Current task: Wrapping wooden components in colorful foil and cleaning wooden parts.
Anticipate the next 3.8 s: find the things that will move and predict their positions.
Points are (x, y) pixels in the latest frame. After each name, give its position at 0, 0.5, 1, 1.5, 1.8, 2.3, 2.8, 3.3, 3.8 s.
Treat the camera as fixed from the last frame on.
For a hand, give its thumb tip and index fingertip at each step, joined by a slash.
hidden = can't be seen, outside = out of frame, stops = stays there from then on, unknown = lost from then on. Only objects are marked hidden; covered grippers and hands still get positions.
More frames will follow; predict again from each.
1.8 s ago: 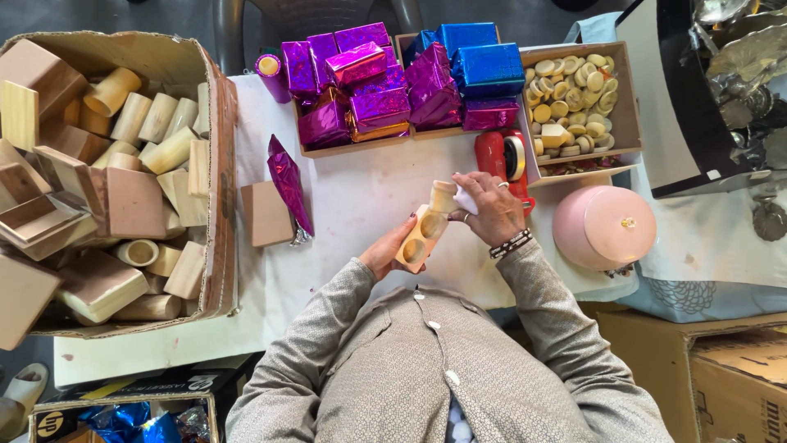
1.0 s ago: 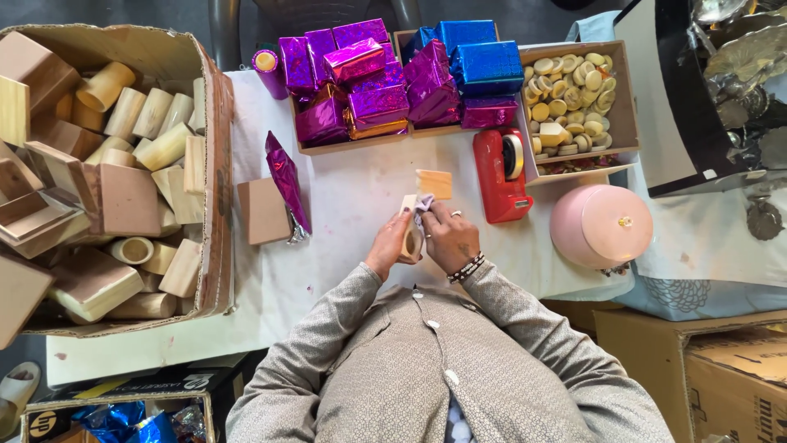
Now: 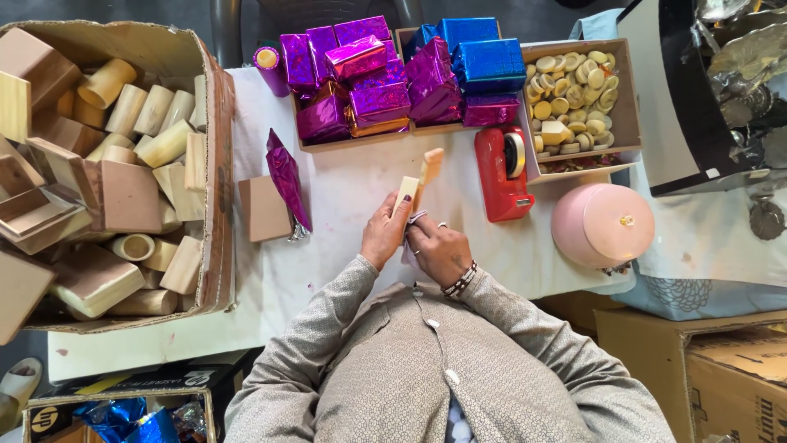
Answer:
two-hole wooden box with swivel lid: (407, 203) (407, 203) (415, 222) (410, 208) (400, 206) (389, 231) (390, 232) (388, 236) (382, 242)
pale pink cloth: (413, 236) (424, 231) (429, 243) (448, 231) (454, 241) (456, 252) (459, 249) (475, 234) (469, 250)
left hand: (406, 198)/(407, 190) (400, 195)/(416, 193) (415, 212)/(423, 213) (400, 193)/(418, 198) (383, 192)/(408, 203) (374, 220)/(395, 233) (377, 221)/(397, 231) (374, 226)/(391, 231) (368, 238)/(378, 236)
right hand: (412, 241)/(411, 227) (437, 214)/(425, 207) (431, 217)/(428, 208) (459, 208)/(445, 203) (454, 241)/(457, 239) (458, 257)/(456, 243) (460, 255)/(459, 243) (485, 252)/(477, 242) (577, 140)/(579, 133)

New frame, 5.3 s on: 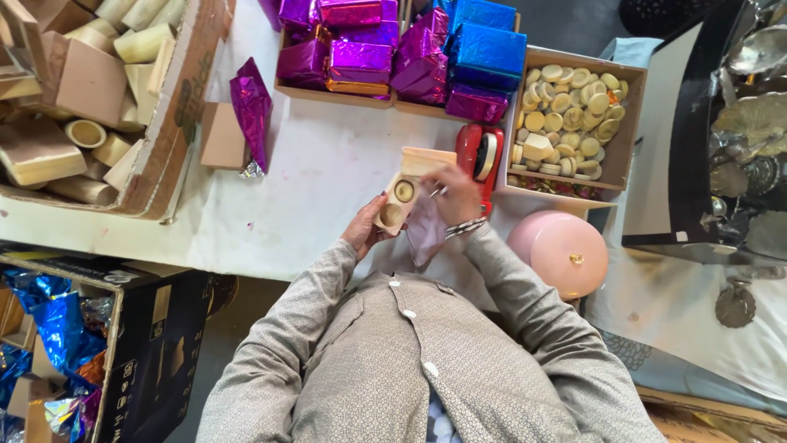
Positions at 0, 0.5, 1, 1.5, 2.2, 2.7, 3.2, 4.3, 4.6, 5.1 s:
two-hole wooden box with swivel lid: (398, 202) (374, 197) (373, 197) (375, 190) (399, 194) (381, 187) (381, 187) (370, 204) stops
small round wooden cap: (405, 191) (378, 184) (378, 184) (383, 176) (412, 189) (396, 176) (387, 178) hidden hidden hidden
small round wooden cap: hidden hidden hidden (430, 163) (388, 199) (377, 199) (373, 198) hidden hidden hidden
left hand: (383, 194)/(398, 199) (357, 190)/(376, 196) (357, 190)/(375, 196) (356, 183)/(379, 191) (371, 190)/(390, 202) (354, 197)/(384, 196) (352, 193)/(374, 193) (379, 227)/(353, 189) (368, 225)/(357, 191) (407, 216)/(403, 215)
right hand: (425, 184)/(425, 179) (526, 155)/(528, 151) (515, 159)/(522, 144) (439, 172)/(437, 159) (396, 216)/(384, 208) (427, 167)/(438, 141) (405, 197)/(405, 196) (407, 242)/(406, 221) (408, 245)/(405, 225) (389, 252)/(383, 243)

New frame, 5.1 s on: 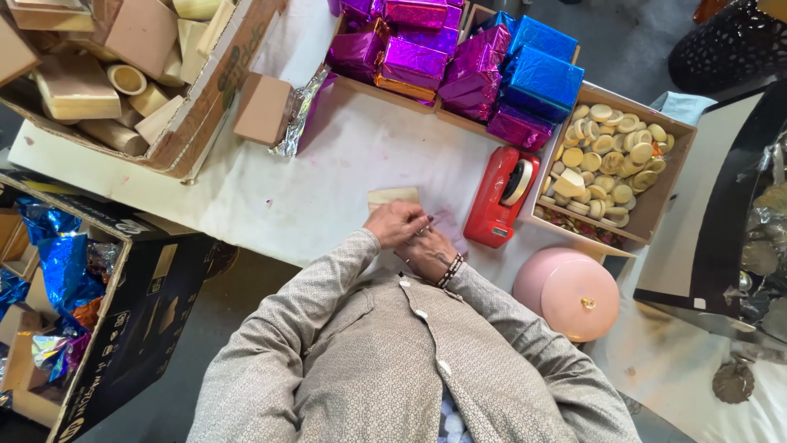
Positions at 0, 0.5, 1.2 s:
left hand: (428, 220)/(422, 217) (423, 224)/(423, 220) (291, 141)/(262, 108)
right hand: (401, 251)/(397, 241) (400, 250)/(397, 240) (351, 210)/(353, 204)

